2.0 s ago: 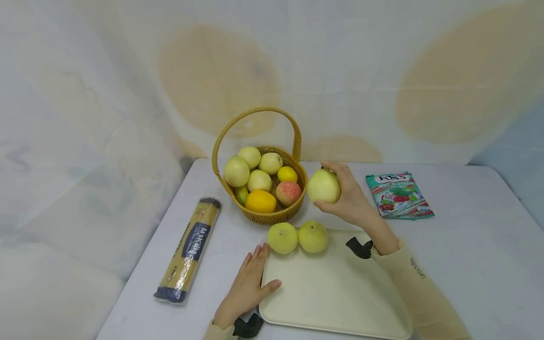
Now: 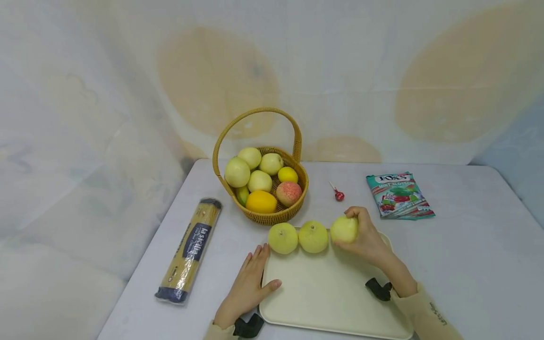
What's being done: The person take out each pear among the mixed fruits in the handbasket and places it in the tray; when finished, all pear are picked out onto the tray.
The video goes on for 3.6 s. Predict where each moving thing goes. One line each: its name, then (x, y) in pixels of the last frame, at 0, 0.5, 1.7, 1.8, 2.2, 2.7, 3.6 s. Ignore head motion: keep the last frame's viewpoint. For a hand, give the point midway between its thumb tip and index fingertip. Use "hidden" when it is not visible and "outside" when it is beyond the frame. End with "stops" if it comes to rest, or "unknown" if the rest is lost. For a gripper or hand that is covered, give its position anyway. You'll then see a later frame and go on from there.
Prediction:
right hand: (343, 229) (338, 231) (307, 174) (302, 171) (288, 163) (275, 162) (250, 161)

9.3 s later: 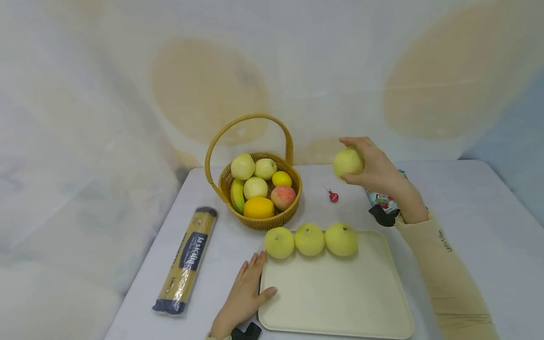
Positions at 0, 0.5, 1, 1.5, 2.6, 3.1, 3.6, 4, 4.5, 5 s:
pale yellow pear: (348, 163) (376, 182) (387, 202) (390, 214) (378, 229) (372, 232) (369, 235) (371, 236) (376, 240) (376, 240)
right hand: (343, 158) (371, 176) (382, 195) (383, 208) (370, 223) (365, 226) (361, 229) (361, 230) (362, 220) (359, 205)

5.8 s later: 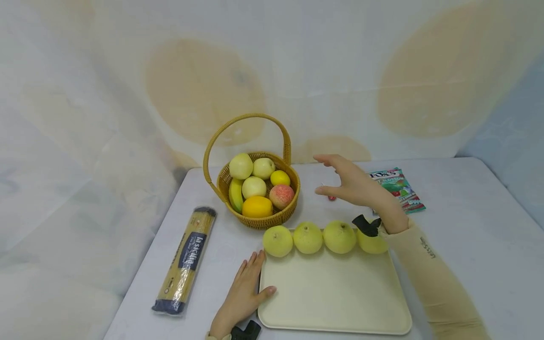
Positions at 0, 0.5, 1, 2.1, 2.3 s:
right hand: (317, 175) (302, 168) (293, 160) (274, 158) (269, 158)

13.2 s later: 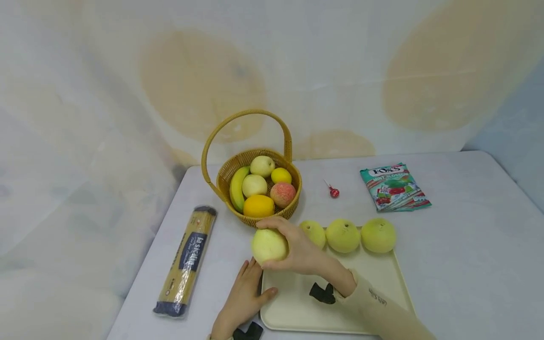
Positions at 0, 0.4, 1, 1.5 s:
pale yellow pear: (269, 246) (274, 260) (275, 270) (277, 273)
right hand: (261, 246) (266, 259) (267, 272) (268, 276)

